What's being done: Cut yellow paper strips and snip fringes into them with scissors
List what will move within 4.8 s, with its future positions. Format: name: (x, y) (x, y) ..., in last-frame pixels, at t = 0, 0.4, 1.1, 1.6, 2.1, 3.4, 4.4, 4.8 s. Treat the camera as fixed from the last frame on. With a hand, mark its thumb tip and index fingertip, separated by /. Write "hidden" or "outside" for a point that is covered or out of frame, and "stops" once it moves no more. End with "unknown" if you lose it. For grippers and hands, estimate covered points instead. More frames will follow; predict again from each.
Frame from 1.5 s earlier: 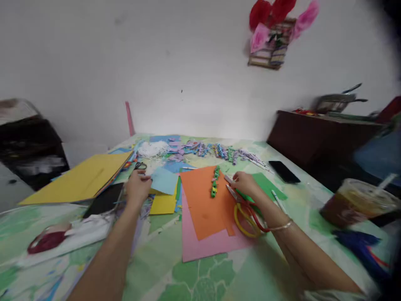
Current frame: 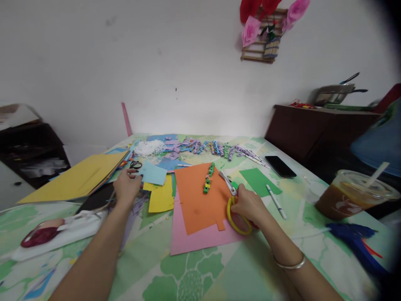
scissors with yellow and red handles: (238, 209) (239, 192) (260, 192) (256, 193) (256, 193) (265, 193) (276, 205) (276, 205)
green utility knife: (234, 186) (234, 186) (234, 186) (234, 186) (234, 186) (234, 186) (246, 189) (246, 189)
pink paper sheet: (198, 239) (198, 239) (198, 239) (198, 239) (203, 230) (205, 240) stops
left hand: (141, 175)/(136, 171) (142, 173)/(137, 171) (167, 200)/(166, 193) (187, 239)/(202, 207) (190, 217)/(200, 206) (188, 226)/(200, 202) (168, 198)/(167, 188) (159, 187)/(158, 179)
right hand: (233, 198)/(237, 197) (236, 190)/(239, 186) (254, 186)/(262, 180) (253, 182)/(256, 179) (252, 182)/(255, 179) (262, 184)/(265, 181) (247, 192)/(248, 189) (248, 190)/(250, 187)

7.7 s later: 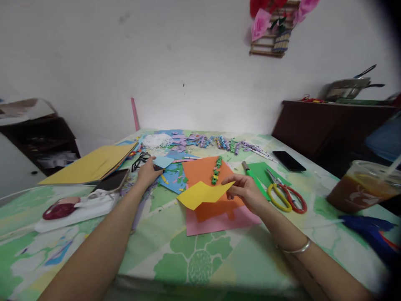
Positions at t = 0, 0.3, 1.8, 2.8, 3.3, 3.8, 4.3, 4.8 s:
small notched yellow paper: (203, 193) (205, 193) (255, 166) (252, 169) (245, 177) stops
narrow yellow paper strip: (164, 179) (164, 179) (164, 179) (164, 179) (186, 185) (200, 189) (205, 194) (203, 223)
small green paper piece: hidden hidden hidden hidden hidden (201, 186) (207, 189) (193, 174)
left hand: (162, 165)/(159, 160) (161, 163)/(160, 161) (179, 175)/(180, 170) (184, 178)/(183, 174) (189, 174)/(187, 171) (204, 182)/(203, 179) (208, 188)/(207, 180) (196, 174)/(192, 169)
right hand: (227, 190)/(224, 185) (228, 190)/(224, 184) (266, 167)/(266, 157) (265, 168)/(264, 160) (261, 181)/(256, 177) (217, 188)/(215, 184) (206, 200)/(203, 198) (209, 211)/(203, 215)

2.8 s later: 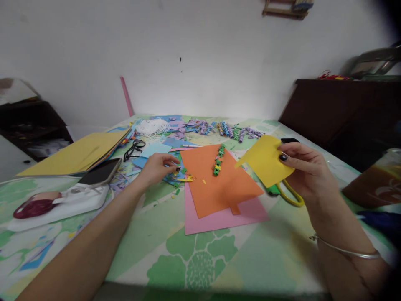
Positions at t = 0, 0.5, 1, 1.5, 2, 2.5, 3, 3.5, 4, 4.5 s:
small notched yellow paper: (265, 160) (252, 168) stops
narrow yellow paper strip: (184, 180) (184, 177) (200, 182) (207, 187) (204, 219) (211, 223) (209, 220) stops
small green paper piece: hidden hidden (201, 179) (208, 183) (192, 166) (198, 169) (205, 176) (193, 163) (214, 182) (214, 185)
left hand: (182, 169)/(181, 165) (188, 165)/(186, 162) (205, 175)/(203, 171) (209, 182)/(208, 172) (195, 166)/(191, 159) (198, 169)/(197, 161) (206, 176)/(205, 169) (194, 163)/(189, 157) (212, 182)/(208, 178) (213, 184)/(210, 180)
right hand: (281, 159)/(280, 149) (271, 173)/(264, 169) (220, 182)/(217, 177) (208, 195)/(204, 192) (211, 208)/(204, 213) (210, 201)/(213, 199) (210, 194)/(205, 190) (220, 182)/(220, 178) (218, 185)/(216, 178) (219, 188)/(214, 182)

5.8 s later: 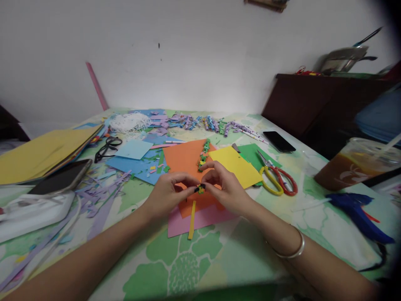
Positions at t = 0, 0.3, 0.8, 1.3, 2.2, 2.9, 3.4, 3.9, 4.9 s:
small notched yellow paper: (236, 165) (236, 165) (236, 165) (236, 165) (236, 165) (236, 165) (236, 165) (236, 165) (246, 128)
narrow yellow paper strip: (192, 220) (192, 220) (192, 220) (192, 220) (192, 220) (192, 220) (192, 220) (192, 220) (198, 207)
small green paper piece: (200, 189) (200, 187) (201, 188) (205, 185) (203, 183) (197, 183) (184, 166) (186, 157) (186, 155)
left hand: (199, 188)/(201, 188) (199, 185)/(201, 186) (196, 187)/(201, 188) (190, 200)/(204, 198) (200, 188)/(201, 191) (201, 190)/(204, 190) (185, 168)/(184, 175) (186, 157)/(184, 156) (195, 209)/(191, 214)
right hand: (205, 185)/(200, 171) (203, 182)/(201, 171) (203, 180)/(201, 172) (202, 186)/(201, 177) (204, 182)/(204, 178) (202, 183)/(203, 179) (206, 182)/(203, 179) (218, 168)/(219, 182) (260, 140)/(259, 143)

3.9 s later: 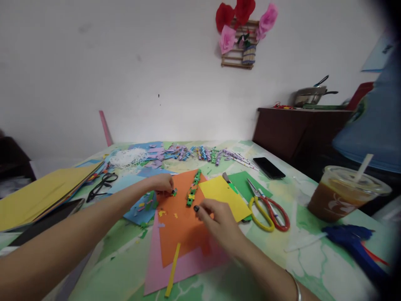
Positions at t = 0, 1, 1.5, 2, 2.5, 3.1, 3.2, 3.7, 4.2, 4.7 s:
small notched yellow paper: (226, 196) (230, 161) (228, 157) (231, 156) (233, 158) (251, 155) (257, 155) (260, 162) (253, 174) (256, 179)
narrow yellow paper strip: (173, 270) (179, 251) (176, 250) (172, 248) (171, 252) (161, 269) (161, 270) (147, 256) (136, 283) (136, 283)
medium blue paper sheet: (142, 210) (142, 210) (142, 210) (142, 210) (142, 210) (142, 210) (142, 210) (142, 210) (137, 210) (136, 182)
left hand: (176, 190)/(176, 188) (178, 254)/(176, 260) (179, 267)/(176, 265) (155, 279)/(169, 271) (171, 276)/(166, 266) (160, 284)/(165, 262) (158, 288)/(168, 249) (144, 275)/(146, 282) (121, 215)/(140, 204) (129, 185)/(140, 183)
right hand: (200, 205)/(201, 221) (242, 172)/(243, 174) (242, 171)/(245, 174) (244, 173)/(247, 173) (246, 173)/(250, 171) (263, 169)/(262, 169) (268, 170)/(266, 169) (270, 171)/(268, 169) (268, 169)/(266, 168) (275, 169)/(275, 166)

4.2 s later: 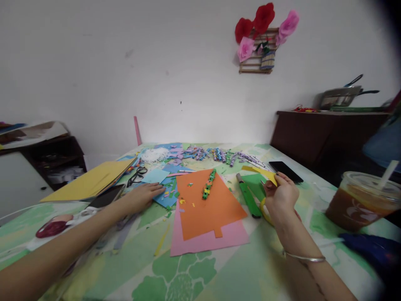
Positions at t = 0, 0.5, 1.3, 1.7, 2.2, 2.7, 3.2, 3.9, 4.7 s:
scissors with yellow and red handles: (268, 211) (268, 211) (268, 211) (279, 212) (315, 219) (308, 216) stops
small notched yellow paper: (262, 172) (264, 176) (229, 199) (229, 199) (230, 196) (230, 196) (230, 200) (233, 203) (166, 163)
green paper sheet: (254, 184) (254, 184) (254, 184) (254, 184) (254, 184) (270, 186) (272, 166) (282, 160) (261, 165)
medium blue paper sheet: (165, 195) (165, 173) (161, 188) stops
left hand: (151, 199)/(165, 193) (157, 176)/(165, 176) (180, 185)/(176, 178) unknown
right hand: (280, 171)/(278, 170) (286, 171)/(286, 168) (247, 183)/(249, 181) (266, 189)/(271, 186) (281, 186)/(287, 183) (270, 182)/(273, 179) (271, 171)/(272, 169) (272, 166)/(270, 163) (267, 164)/(265, 160)

